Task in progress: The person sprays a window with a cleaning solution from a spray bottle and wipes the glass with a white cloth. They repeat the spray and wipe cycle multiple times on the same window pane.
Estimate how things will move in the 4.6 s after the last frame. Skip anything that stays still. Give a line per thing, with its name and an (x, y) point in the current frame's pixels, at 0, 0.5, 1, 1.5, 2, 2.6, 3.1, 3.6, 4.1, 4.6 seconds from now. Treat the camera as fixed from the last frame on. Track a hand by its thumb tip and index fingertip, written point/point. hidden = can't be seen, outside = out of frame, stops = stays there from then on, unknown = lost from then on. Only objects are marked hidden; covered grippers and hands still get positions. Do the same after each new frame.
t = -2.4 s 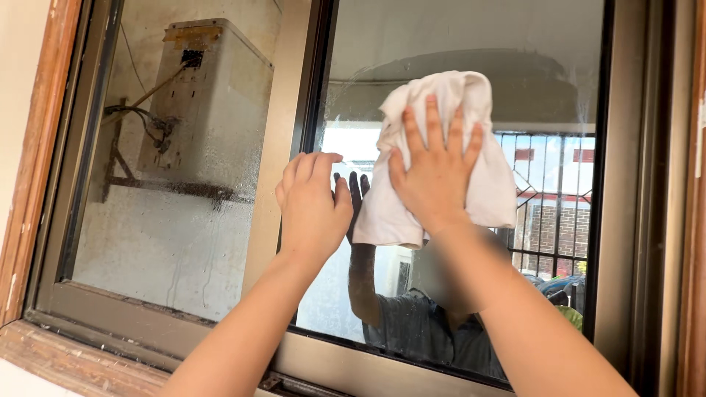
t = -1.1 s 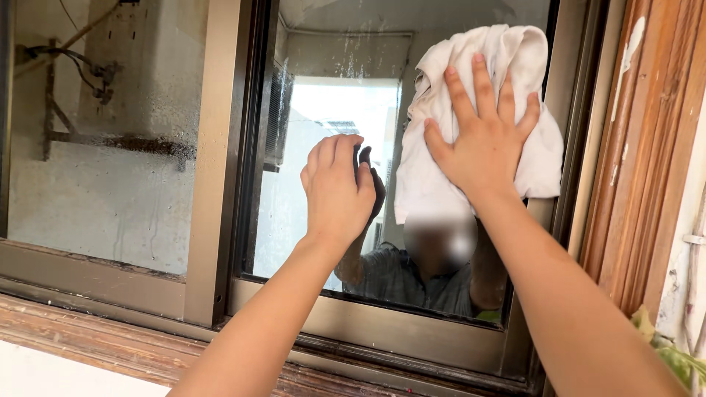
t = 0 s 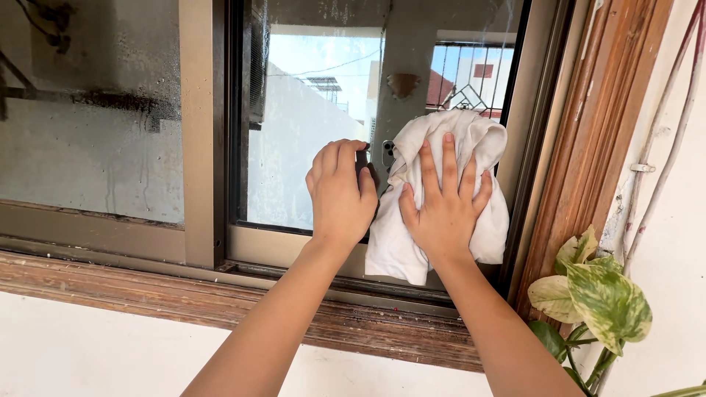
white cloth: (439, 196) (467, 146) (465, 106) (449, 156) (452, 89) (441, 15) (375, 78) (385, 135) (450, 72) (445, 32)
left hand: (363, 174)/(362, 147) (354, 170)/(350, 142) (332, 165)/(326, 138) (340, 161)/(333, 134) (347, 117)/(339, 90) (341, 88)/(332, 61) (331, 76)/(320, 48) (354, 71)/(346, 42) (363, 54)/(354, 21) (322, 61)/(314, 35)
right hand: (408, 186)/(424, 144) (422, 141)/(440, 90) (423, 101)/(447, 47) (416, 144)/(437, 100) (411, 79)/(440, 26) (405, 3)/outside (340, 76)/(347, 24) (349, 131)/(347, 89) (420, 61)/(429, 14) (408, 22)/outside

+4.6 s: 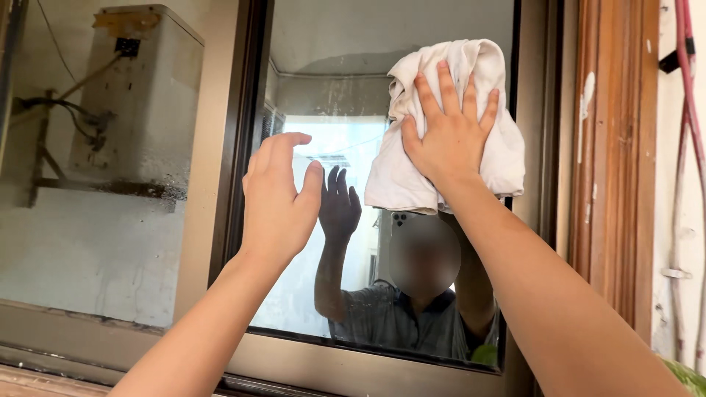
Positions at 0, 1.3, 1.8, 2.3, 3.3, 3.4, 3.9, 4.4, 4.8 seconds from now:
white cloth: (448, 128) (326, 98) (311, 129) (300, 187) (297, 161) (289, 169) (276, 203) (270, 263) (289, 271)
left hand: (314, 167)/(306, 141) (218, 157)/(224, 132) (206, 167)/(208, 145) (210, 195)/(205, 170) (192, 211)/(188, 187) (191, 210)/(186, 186) (189, 209)/(178, 184) (194, 238)/(176, 203) (207, 240)/(189, 205)
right hand: (408, 119)/(419, 77) (277, 95)/(286, 55) (263, 132)/(271, 88) (252, 189)/(259, 144) (262, 158)/(268, 111) (248, 163)/(257, 117) (236, 203)/(246, 168) (232, 259)/(236, 210) (250, 279)/(243, 226)

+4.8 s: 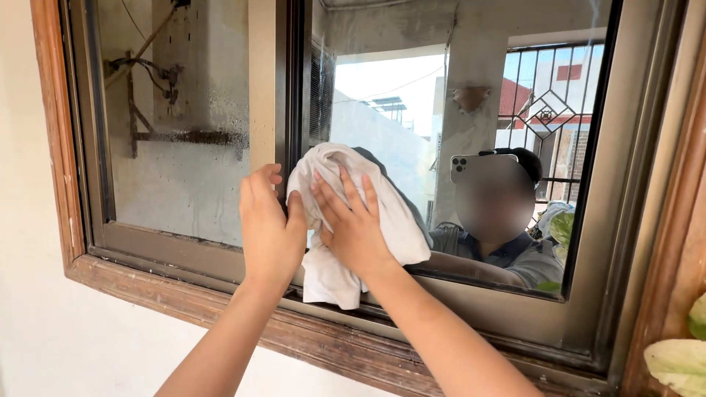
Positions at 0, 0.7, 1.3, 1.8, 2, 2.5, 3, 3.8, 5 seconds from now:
white cloth: (353, 221) (424, 239) (514, 243) (516, 198) (527, 163) (546, 82) (447, 114) (515, 153) (401, 79)
left hand: (292, 198)/(276, 172) (331, 230)/(318, 212) (411, 227)/(401, 205) (393, 188)/(381, 171) (392, 172)/(381, 153) (392, 136)/(379, 111) (370, 137)/(363, 117) (323, 149)/(323, 131) (287, 113)/(283, 95)
right hand: (323, 226)/(315, 185) (394, 237)/(385, 194) (489, 234)/(504, 186) (492, 188)/(508, 137) (497, 150)/(514, 97) (510, 70)/(538, 16) (413, 105)/(433, 54) (474, 144)/(484, 95) (368, 71)/(385, 22)

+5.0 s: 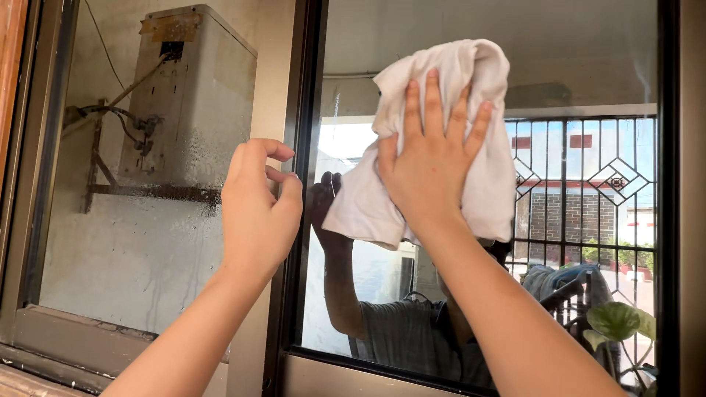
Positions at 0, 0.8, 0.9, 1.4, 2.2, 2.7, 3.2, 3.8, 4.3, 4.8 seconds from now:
white cloth: (430, 147) (360, 151) (375, 136) (515, 120) (537, 99) (452, 82) (368, 97) (452, 91) (613, 91) (615, 196)
left hand: (287, 180)/(285, 157) (279, 154)/(260, 113) (279, 141)/(256, 99) (345, 143)/(294, 104) (287, 115)/(283, 117) (266, 98)/(264, 99) (250, 73)/(249, 79) (326, 75)/(322, 83) (407, 99)/(401, 96) (497, 147)/(487, 137)
right hand: (390, 135)/(414, 84) (316, 155)/(328, 100) (334, 139)/(340, 82) (466, 112)/(483, 58) (477, 81)/(523, 23) (400, 74)/(432, 20) (324, 94)/(335, 47) (411, 84)/(417, 37) (558, 81)/(578, 20) (564, 178)/(600, 116)

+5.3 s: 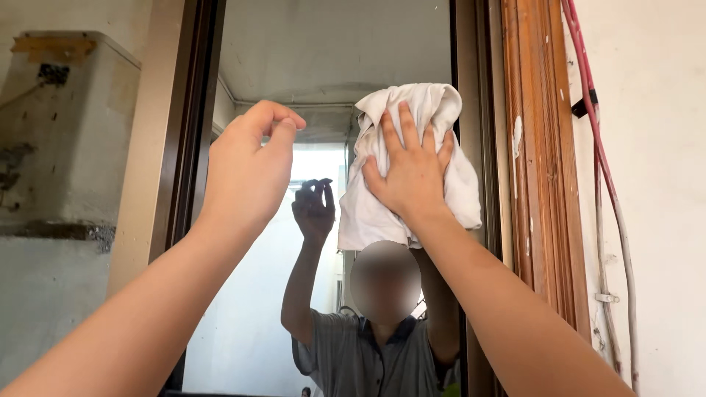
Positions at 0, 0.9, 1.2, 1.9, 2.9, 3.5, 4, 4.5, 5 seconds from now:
white cloth: (410, 168) (285, 159) (273, 174) (378, 170) (307, 142) (260, 136) (234, 162) (155, 264) (187, 147)
left hand: (285, 125)/(295, 127) (194, 169)/(205, 169) (209, 188)/(221, 181) (203, 194)/(216, 185) (158, 146)/(170, 148) (140, 173)/(150, 167) (105, 188)/(114, 181) (36, 203)/(19, 171) outside/(28, 166)
right hand: (369, 162)/(386, 112) (243, 155)/(255, 104) (236, 172)/(235, 125) (341, 170)/(345, 123) (261, 143)/(274, 101) (217, 133)/(228, 97) (198, 158)/(207, 136) (103, 265)/(82, 232) (144, 144)/(131, 119)

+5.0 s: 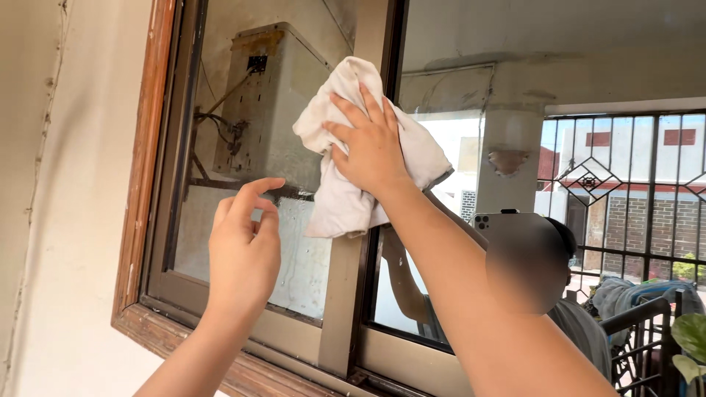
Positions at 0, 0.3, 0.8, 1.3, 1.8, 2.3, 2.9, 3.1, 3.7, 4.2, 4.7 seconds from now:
white cloth: (367, 149) (356, 198) (373, 248) (422, 218) (448, 246) (414, 273) (410, 314) (440, 335) (391, 316) (336, 303) (337, 284)
left hand: (266, 216)/(279, 186) (284, 222)/(296, 188) (277, 255)/(277, 220) (297, 231)/(281, 173) (185, 249)/(178, 213) (112, 270)/(86, 214) (179, 380)/(158, 334) (195, 391)/(207, 373) (168, 373)/(185, 364) (176, 374)/(192, 357) (251, 289)/(260, 290)
right hand: (336, 151)/(326, 130) (327, 193)/(319, 179) (349, 228)/(331, 219) (409, 192)/(395, 173) (424, 216)/(407, 187) (363, 256)/(362, 220) (342, 291)/(343, 250) (365, 307)/(367, 268) (351, 290)/(349, 263) (309, 283)/(307, 258) (308, 270)/(310, 239)

